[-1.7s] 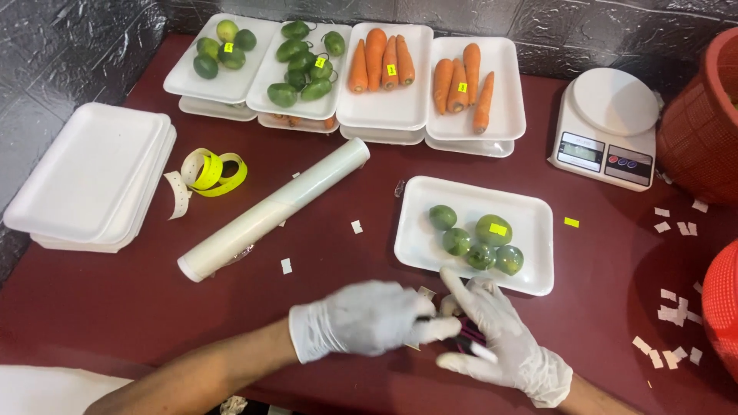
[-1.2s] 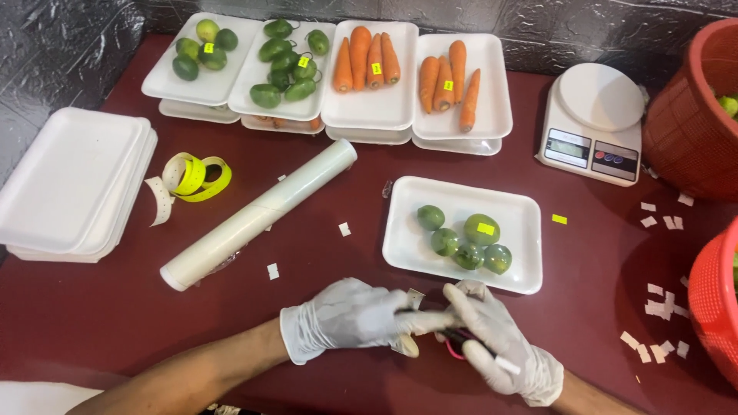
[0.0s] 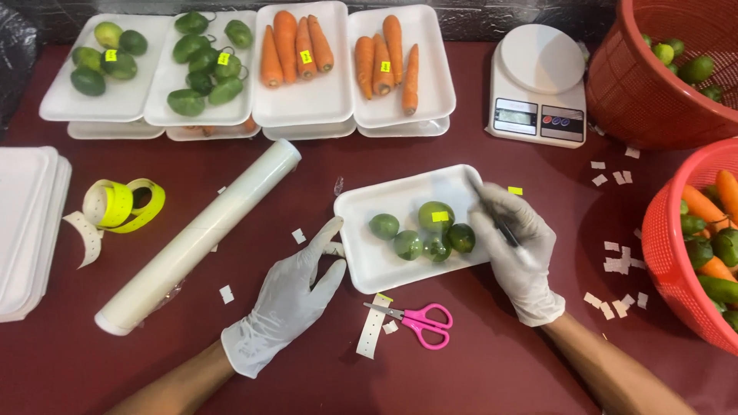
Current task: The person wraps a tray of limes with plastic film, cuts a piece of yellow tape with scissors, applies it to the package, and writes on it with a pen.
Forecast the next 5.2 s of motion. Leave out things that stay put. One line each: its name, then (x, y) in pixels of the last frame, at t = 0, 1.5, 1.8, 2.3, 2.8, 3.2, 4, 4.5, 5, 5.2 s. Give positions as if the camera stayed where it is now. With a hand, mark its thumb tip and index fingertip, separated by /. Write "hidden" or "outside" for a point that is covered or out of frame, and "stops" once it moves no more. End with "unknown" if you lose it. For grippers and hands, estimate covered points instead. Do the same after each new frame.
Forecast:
black pen with white end: (499, 222) (510, 242) (512, 246) (511, 250) (510, 249) (511, 249) (517, 244) stops
right hand: (474, 215)/(482, 190) (450, 224)/(456, 213) (458, 232)/(452, 225) (453, 237)/(456, 231) (454, 237)/(455, 231) (454, 237)/(456, 232) (461, 231)/(460, 227) stops

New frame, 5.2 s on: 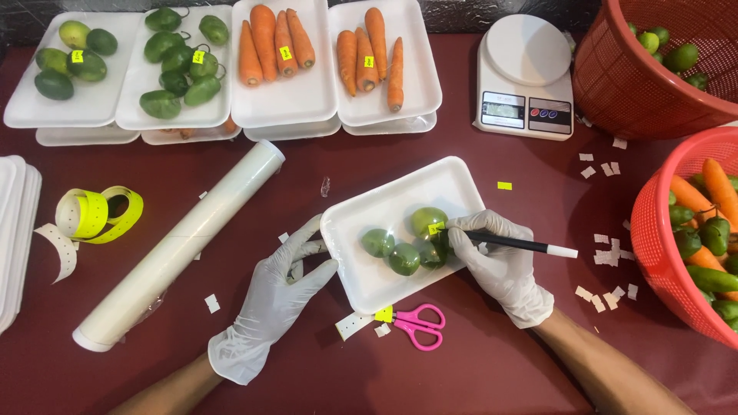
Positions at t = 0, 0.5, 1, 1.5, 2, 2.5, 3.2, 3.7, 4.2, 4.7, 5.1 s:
black pen with white end: (511, 241) (512, 241) (520, 241) (502, 273) (461, 301) (433, 311) (424, 337) (334, 250) (306, 227) (319, 220) (319, 220)
left hand: (333, 265)/(326, 215) (332, 263)/(326, 214) (328, 260)/(324, 221) (278, 247)/(271, 199) (324, 262)/(304, 208) (348, 290)/(346, 257) (369, 327)/(369, 289) (320, 256)/(323, 243) (291, 245)/(285, 222) (321, 278)/(309, 226) (313, 263)/(304, 219)
right hand: (453, 231)/(451, 230) (454, 227)/(453, 228) (456, 224)/(457, 224) (447, 254)/(460, 242) (427, 291)/(428, 276) (420, 306)/(414, 301) (408, 322)/(405, 329) (437, 269)/(433, 250) (470, 200)/(481, 171) (480, 193)/(484, 168) (477, 193)/(478, 172)

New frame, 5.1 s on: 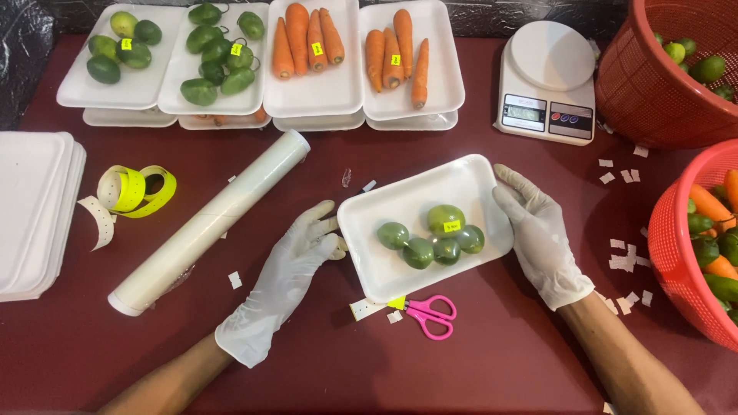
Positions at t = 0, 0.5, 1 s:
left hand: (334, 245)/(327, 205) (344, 242)/(351, 201) (345, 238)/(349, 200)

